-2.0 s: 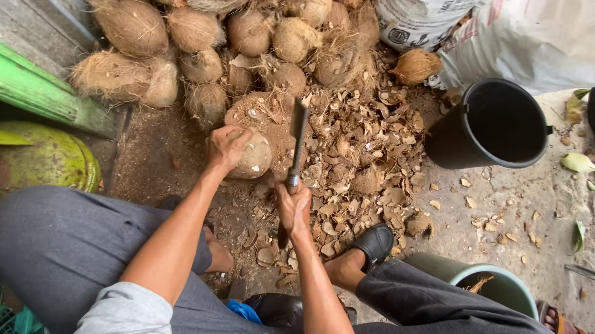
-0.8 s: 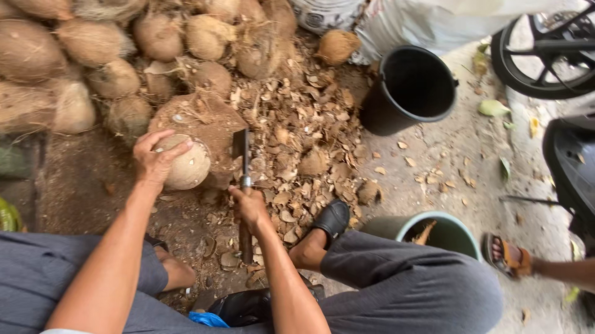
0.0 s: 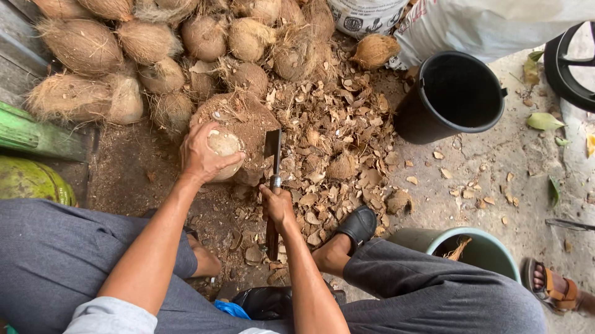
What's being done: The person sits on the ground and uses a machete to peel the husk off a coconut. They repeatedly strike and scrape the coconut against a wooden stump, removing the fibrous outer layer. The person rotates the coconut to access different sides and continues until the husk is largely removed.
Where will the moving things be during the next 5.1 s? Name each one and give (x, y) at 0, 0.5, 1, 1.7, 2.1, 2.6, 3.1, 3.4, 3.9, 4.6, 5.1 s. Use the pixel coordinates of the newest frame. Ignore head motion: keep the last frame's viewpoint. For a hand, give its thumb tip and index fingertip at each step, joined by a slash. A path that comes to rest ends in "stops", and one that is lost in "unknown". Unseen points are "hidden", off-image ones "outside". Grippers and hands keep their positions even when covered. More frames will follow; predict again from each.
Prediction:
machete with wooden handle: (276, 181) (263, 177) (249, 176) (260, 178) (270, 172) (256, 179) (279, 180) (273, 185) (275, 180) (271, 175) (286, 166)
smooth pale peeled coconut: (218, 154) (221, 155) (223, 152) (220, 156) (222, 158) (220, 159) (223, 150) (222, 151) (233, 152) (237, 152) (237, 148)
left hand: (240, 157)/(216, 129) (213, 126)/(212, 133) (216, 125)/(218, 130) (220, 127)/(219, 129) (220, 123)/(218, 131) (220, 128)/(209, 142) (237, 145)/(224, 123) (240, 141)/(218, 126) (246, 136)/(235, 126) (246, 135)/(237, 129) (243, 130)/(237, 124)
right hand: (263, 189)/(270, 201) (260, 191)/(264, 202) (254, 185)/(253, 196) (258, 188)/(257, 198) (259, 186)/(265, 200) (256, 192)/(252, 200) (262, 193)/(269, 197) (259, 196)/(263, 204) (263, 188)/(265, 193) (262, 185)/(258, 193) (270, 175)/(274, 186)

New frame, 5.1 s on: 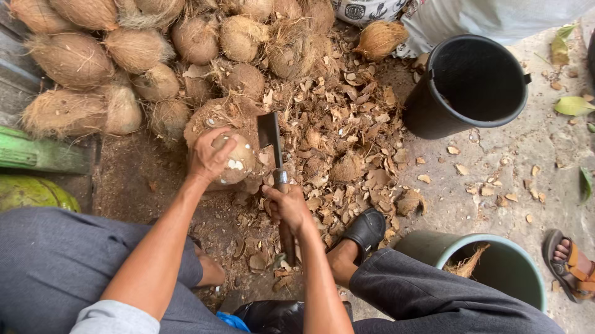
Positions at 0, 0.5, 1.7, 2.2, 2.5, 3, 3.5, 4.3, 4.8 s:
machete with wooden handle: (280, 176) (262, 182) (265, 187) (271, 188) (285, 175) (275, 188) (276, 189) (259, 194) (264, 196)
smooth pale peeled coconut: (229, 158) (225, 156) (231, 154) (232, 156) (231, 154) (221, 163) (217, 160) (215, 156) (226, 170)
left hand: (233, 139)/(228, 132) (219, 133)/(220, 135) (232, 132)/(224, 128) (235, 132)/(226, 131) (232, 136)/(228, 136) (231, 145)/(206, 135) (234, 180)/(214, 129) (215, 135)/(209, 137) (222, 138)/(219, 141)
right hand: (263, 187)/(267, 198) (251, 193)/(256, 205) (255, 202)/(259, 210) (255, 203)/(258, 212) (268, 181)/(270, 198) (259, 199)/(266, 207) (263, 202)/(269, 209) (255, 212)/(262, 220) (256, 211)/(257, 223)

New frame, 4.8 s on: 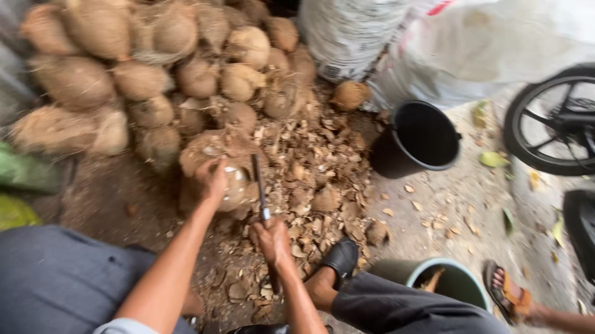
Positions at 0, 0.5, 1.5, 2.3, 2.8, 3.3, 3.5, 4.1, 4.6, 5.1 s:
machete with wooden handle: (264, 211) (264, 208) (260, 202) (250, 218) (253, 208) (255, 210) (249, 217) (248, 205) (251, 201) (262, 208)
smooth pale peeled coconut: (226, 186) (229, 187) (232, 182) (213, 188) (206, 190) (211, 186) (206, 188) (207, 189) (210, 184) (211, 184)
left hand: (226, 157)/(221, 160) (227, 158)/(224, 160) (228, 157)/(227, 168) (196, 166)/(197, 172) (209, 180)/(201, 166) (196, 167)/(203, 166) (194, 166)/(199, 160) (185, 164)/(198, 164) (193, 163)/(203, 166) (218, 169)/(197, 165)
right hand: (256, 224)/(257, 236) (257, 217)/(258, 229) (258, 210)/(258, 226) (240, 230)/(244, 238) (242, 219)/(247, 228) (245, 221)/(251, 232) (245, 229)/(250, 236) (244, 216)/(242, 224) (245, 211)/(251, 226) (256, 223)/(259, 232)

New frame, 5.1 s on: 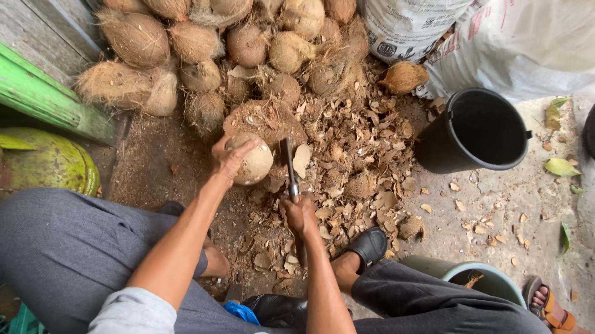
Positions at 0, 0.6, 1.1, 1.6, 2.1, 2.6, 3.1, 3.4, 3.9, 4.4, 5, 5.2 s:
machete with wooden handle: (293, 189) (316, 201) (316, 207) (309, 200) (291, 196) (292, 186) (288, 182) (288, 182) (288, 183) (289, 186) (298, 176) (308, 178)
smooth pale peeled coconut: (247, 159) (17, 212) outside outside hidden hidden hidden hidden hidden hidden hidden hidden
brown fibrous coconut: (137, 38) (137, 38) (137, 38) (137, 38) (137, 38) (137, 38) (137, 38) (137, 38) (137, 38) (158, 37) (151, 49) (165, 61)
left hand: (256, 144)/(236, 138) outside outside (29, 321)/(19, 326) (52, 126)/(44, 116) (149, 115)/(116, 65) (160, 112)/(126, 61) (157, 105)/(126, 63) (153, 47)/(108, 34) (156, 13)/(118, 29) (154, 51)/(111, 40) (156, 53)/(131, 44)
right hand: (285, 204)/(287, 212) (300, 205)/(307, 214) (302, 216)/(306, 223) (295, 205)/(301, 215) (277, 197)/(276, 204) (279, 191)/(279, 198) (275, 189)/(280, 199) (274, 188)/(278, 199) (274, 190)/(279, 202) (274, 191)/(276, 199) (286, 184)/(291, 191) (296, 182)/(300, 192)

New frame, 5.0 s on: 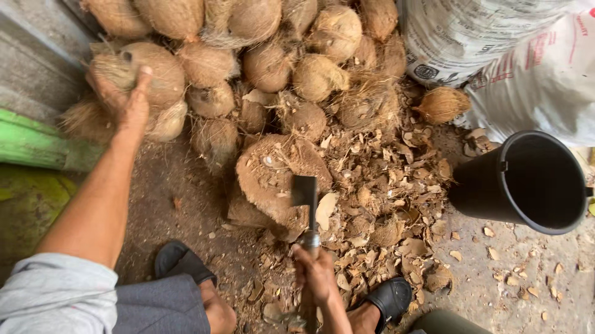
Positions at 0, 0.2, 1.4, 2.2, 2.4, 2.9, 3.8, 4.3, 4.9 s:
machete with wooden handle: (311, 239) (324, 242) (352, 233) (390, 226) (396, 255) (415, 269) (356, 252) (311, 234) (321, 249)
brown fibrous coconut: (144, 76) (161, 93) (201, 127) (252, 188) (284, 195) (296, 191) (291, 194) (271, 184) (273, 204)
left hand: (150, 74)/(98, 57) (151, 79)/(121, 65) (226, 130)/(170, 107) (262, 194)/(236, 191) (302, 207)/(251, 181) (327, 185)/(301, 157) (324, 179)/(289, 155) (283, 171)/(262, 160) (287, 195)/(269, 172)
right hand: (297, 249)/(302, 258) (309, 248)/(312, 261) (345, 244)/(343, 251) (376, 231)/(368, 239) (387, 267)/(381, 281) (414, 292)/(403, 305) (342, 258)/(344, 274) (306, 257)/(310, 272) (310, 265)/(312, 278)

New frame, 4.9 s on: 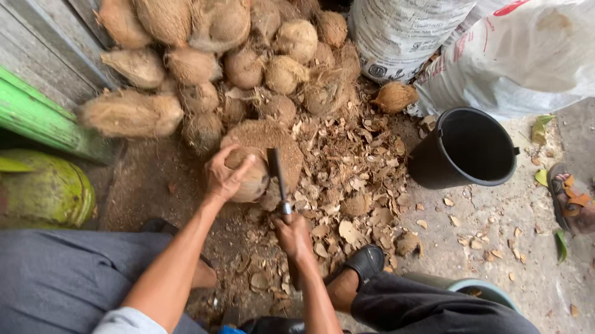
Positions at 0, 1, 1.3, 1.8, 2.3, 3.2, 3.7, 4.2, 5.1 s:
machete with wooden handle: (286, 208) (313, 186) (279, 212) (278, 203) (294, 194) (308, 221) stops
brown fibrous coconut: (242, 174) (239, 177) (241, 180) (235, 174) (237, 172) (237, 172) (229, 176) (246, 168) (249, 148)
left hand: (249, 157)/(235, 147) (243, 156)/(233, 152) (246, 157)/(232, 149) (233, 151)/(224, 155) (226, 150)/(222, 157) (225, 151)/(223, 158) (218, 150)/(210, 150) (272, 171)/(257, 147) (278, 138)/(260, 137)
right hand: (275, 213)/(277, 222) (293, 198)/(293, 209) (267, 216)/(266, 219) (266, 212)/(264, 221) (275, 202)/(278, 212) (295, 196)/(323, 171) (261, 177)/(264, 171) (277, 194)/(282, 190) (269, 210)/(258, 219)

